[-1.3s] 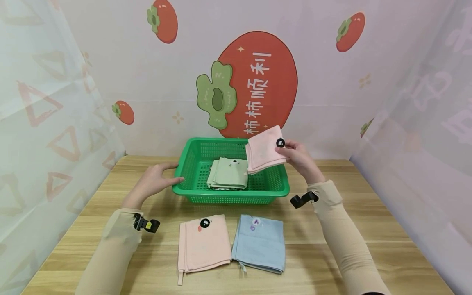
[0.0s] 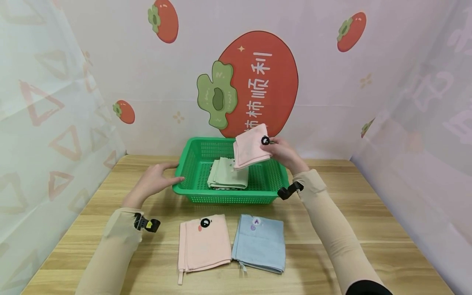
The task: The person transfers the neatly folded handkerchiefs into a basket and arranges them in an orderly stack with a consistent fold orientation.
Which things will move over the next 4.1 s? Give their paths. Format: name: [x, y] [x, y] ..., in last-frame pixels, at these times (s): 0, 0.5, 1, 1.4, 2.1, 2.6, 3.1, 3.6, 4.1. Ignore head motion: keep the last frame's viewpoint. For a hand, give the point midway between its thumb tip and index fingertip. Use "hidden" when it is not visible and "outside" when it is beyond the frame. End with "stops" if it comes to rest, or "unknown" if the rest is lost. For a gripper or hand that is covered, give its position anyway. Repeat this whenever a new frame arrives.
folded pink handkerchief: [251, 147] [246, 148] [240, 148] [238, 149] [234, 152] [231, 155] [231, 159] [232, 162] [232, 163]
right hand: [262, 145] [256, 145] [252, 145] [248, 147] [245, 149] [241, 154] [240, 156] stops

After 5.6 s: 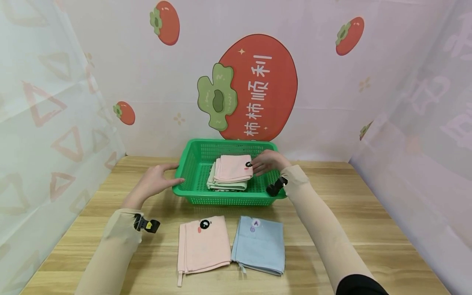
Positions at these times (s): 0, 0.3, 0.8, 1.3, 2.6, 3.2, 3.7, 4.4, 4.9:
right hand: [250, 164] [251, 164] [253, 162] [254, 161] [262, 157] [269, 161] [277, 167] [287, 178] [290, 186]

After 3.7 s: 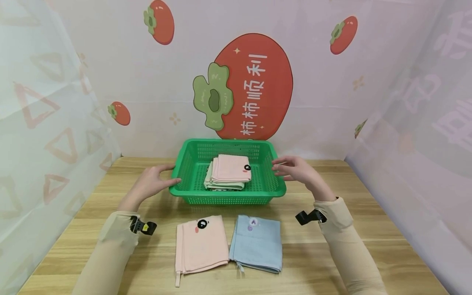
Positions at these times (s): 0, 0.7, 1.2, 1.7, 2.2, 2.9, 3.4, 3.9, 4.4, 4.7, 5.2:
right hand: [274, 166] [283, 176] [287, 185] [289, 197] [285, 206] [281, 214] [276, 220] [276, 225] stops

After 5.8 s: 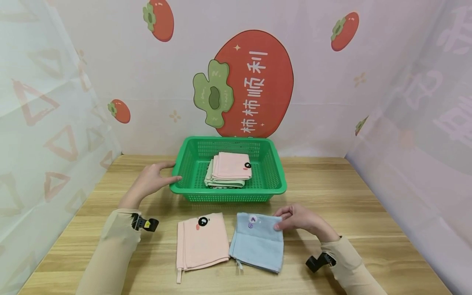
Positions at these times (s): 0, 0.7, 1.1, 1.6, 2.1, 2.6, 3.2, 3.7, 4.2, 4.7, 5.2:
folded blue handkerchief: [257, 241] [256, 238] [256, 235] [255, 232] [254, 230] [254, 225] [255, 220] [256, 217] [258, 210] [257, 198] [258, 186]
right hand: [275, 226] [272, 221] [268, 217] [265, 215] [263, 211] [262, 206] [262, 201] [264, 196] [266, 189] [267, 178] [267, 166]

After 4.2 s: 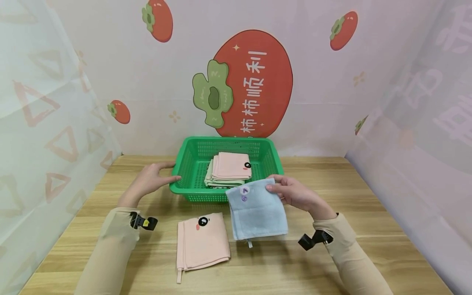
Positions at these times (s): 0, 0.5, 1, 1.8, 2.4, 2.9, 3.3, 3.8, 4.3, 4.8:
folded blue handkerchief: [257, 210] [257, 197] [257, 186] [257, 170] [252, 162] [248, 157] [244, 155] [242, 152] [239, 152] [237, 151]
right hand: [265, 189] [266, 178] [267, 166] [268, 151] [264, 143] [259, 139] [255, 137] [253, 136] [249, 136] [248, 136]

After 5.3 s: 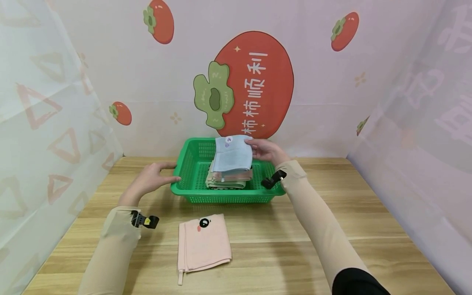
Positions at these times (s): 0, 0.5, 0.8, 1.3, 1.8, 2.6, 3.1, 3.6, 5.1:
folded blue handkerchief: [233, 154] [229, 156] [228, 157] [225, 158] [227, 161] [230, 163] stops
right hand: [244, 139] [239, 142] [239, 144] [235, 144] [238, 147] [242, 153] [246, 154] [244, 156] [249, 154]

